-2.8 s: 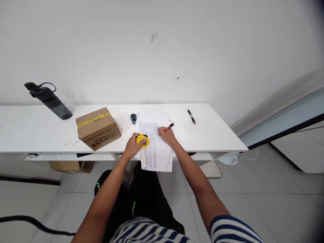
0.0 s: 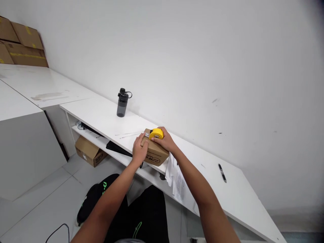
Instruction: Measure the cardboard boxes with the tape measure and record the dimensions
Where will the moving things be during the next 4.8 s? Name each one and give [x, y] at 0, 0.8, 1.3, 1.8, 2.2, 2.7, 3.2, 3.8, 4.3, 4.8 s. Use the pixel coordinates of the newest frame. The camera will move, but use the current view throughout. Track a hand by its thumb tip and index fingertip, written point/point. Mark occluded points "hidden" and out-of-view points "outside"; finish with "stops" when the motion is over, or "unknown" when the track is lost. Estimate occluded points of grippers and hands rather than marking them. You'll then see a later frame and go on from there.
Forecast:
yellow tape measure: hidden [180, 142] [175, 139] [153, 131] [157, 125] [155, 128] [164, 141] [176, 155] [162, 138] [167, 125]
small cardboard box with yellow tape: [154, 150] [155, 146] [155, 146] [155, 151] [154, 148] [153, 152] [153, 148] [155, 147] [150, 147] [148, 146]
left hand: [145, 142]/[145, 133] [146, 140]/[145, 132] [146, 140]/[145, 133] [145, 141]/[144, 132] [150, 145]/[139, 137] [148, 133]/[147, 133] [145, 134]/[146, 132] [146, 134]/[150, 131] [145, 134]/[150, 131] [133, 138]/[133, 139]

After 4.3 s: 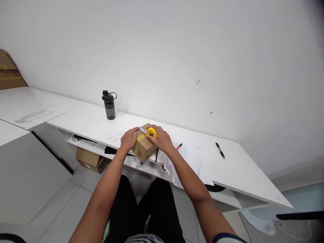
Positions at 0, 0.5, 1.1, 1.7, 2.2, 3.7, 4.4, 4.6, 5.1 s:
yellow tape measure: [151, 133] [153, 120] [149, 125] [138, 123] [133, 126] [157, 126] [158, 133] [174, 158] [175, 152]
small cardboard box with yellow tape: [144, 144] [142, 144] [144, 145] [142, 144] [141, 145] [141, 140] [141, 138] [140, 132] [140, 132]
left hand: [135, 133]/[140, 129] [123, 140]/[125, 140] [133, 133]/[134, 132] [133, 132]/[132, 128] [131, 134]/[129, 127] [129, 133]/[129, 126] [127, 131]/[129, 126] [134, 132]/[125, 123] [181, 151]/[175, 151]
right hand: [149, 136]/[150, 127] [149, 125]/[154, 111] [146, 129]/[158, 116] [136, 127]/[140, 113] [133, 130]/[131, 120] [156, 131]/[153, 121] [155, 138]/[158, 125] [175, 163]/[178, 150] [188, 145]/[187, 140]

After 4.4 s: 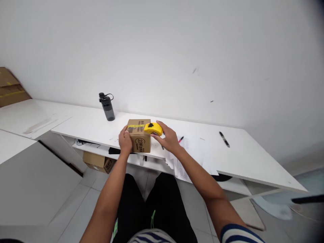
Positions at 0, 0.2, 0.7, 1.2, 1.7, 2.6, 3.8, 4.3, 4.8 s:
yellow tape measure: [153, 129] [171, 151] [173, 146] [176, 148] [172, 145] [172, 145] [172, 145] [172, 145] [174, 149]
red pen: [180, 140] [180, 140] [180, 140] [200, 140] [201, 141] [200, 141] [201, 141] [201, 141] [178, 145]
left hand: [124, 130]/[126, 125] [130, 130]/[121, 123] [179, 144]/[174, 144] [180, 148]/[177, 145] [177, 143]/[175, 143] [177, 144]/[174, 144] [176, 143]/[173, 143] [176, 143]/[173, 144] [179, 151]/[175, 145]
right hand: [151, 134]/[153, 121] [172, 156]/[175, 143] [187, 137]/[186, 132] [191, 135]/[189, 137] [191, 138]/[193, 145] [191, 139]/[192, 145] [193, 139]/[194, 146] [193, 139]/[194, 146] [190, 139]/[190, 131]

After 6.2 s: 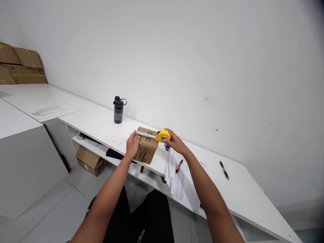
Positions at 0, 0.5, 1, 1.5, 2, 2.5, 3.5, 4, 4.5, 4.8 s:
yellow tape measure: [163, 136] [160, 133] [139, 127] [140, 127] [177, 151] [146, 132] [149, 132] [148, 134] [178, 145] [168, 140]
small cardboard box with yellow tape: [146, 145] [146, 144] [146, 145] [146, 146] [147, 143] [146, 147] [151, 149] [154, 150] stops
right hand: [163, 140]/[163, 130] [160, 137]/[163, 127] [139, 129]/[142, 124] [140, 129]/[142, 122] [177, 154]/[180, 145] [146, 135]/[149, 127] [148, 134]/[150, 132] [149, 137]/[150, 128] [178, 150]/[178, 139] [168, 145]/[168, 135]

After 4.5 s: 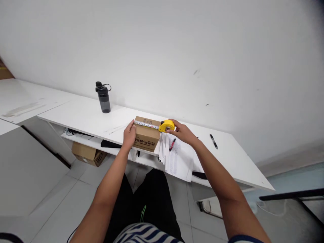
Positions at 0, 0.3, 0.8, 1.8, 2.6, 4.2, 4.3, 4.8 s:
yellow tape measure: [167, 126] [157, 123] [134, 118] [142, 117] stops
red pen: [172, 144] [172, 144] [180, 141] [187, 138] [200, 154] [197, 134] [195, 134] [193, 134]
handwritten paper sheet: [181, 159] [181, 159] [181, 159] [181, 159] [205, 138] [182, 147] stops
right hand: [167, 131]/[166, 120] [157, 127]/[157, 118] [142, 120]/[143, 109] [176, 143]/[176, 138] [192, 153]/[195, 149] [186, 130]/[182, 138] [184, 131]/[182, 138] [182, 134]/[183, 139]

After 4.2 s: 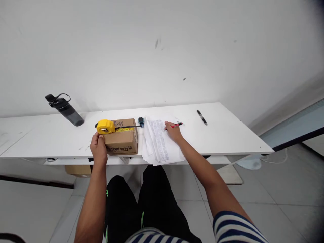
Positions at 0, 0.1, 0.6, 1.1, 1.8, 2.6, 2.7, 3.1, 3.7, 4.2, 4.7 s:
small cardboard box with yellow tape: [120, 136] [120, 137] [120, 138] [120, 138] [120, 138] [120, 138] [120, 138] [122, 141] [122, 142] [122, 141] [121, 146]
red pen: [174, 126] [172, 127] [171, 127] [171, 127] [172, 128] [173, 126] [173, 126] [174, 129] [172, 130] [171, 129] [153, 138]
right hand: [166, 122]/[165, 131] [164, 124]/[165, 131] [163, 127]/[166, 133] [164, 126]/[165, 133] [165, 126]/[166, 132] [166, 127]/[166, 133] [166, 127]/[167, 132] [165, 125]/[165, 132] [163, 127]/[165, 133] [162, 129]/[164, 128] [155, 123]/[149, 116]

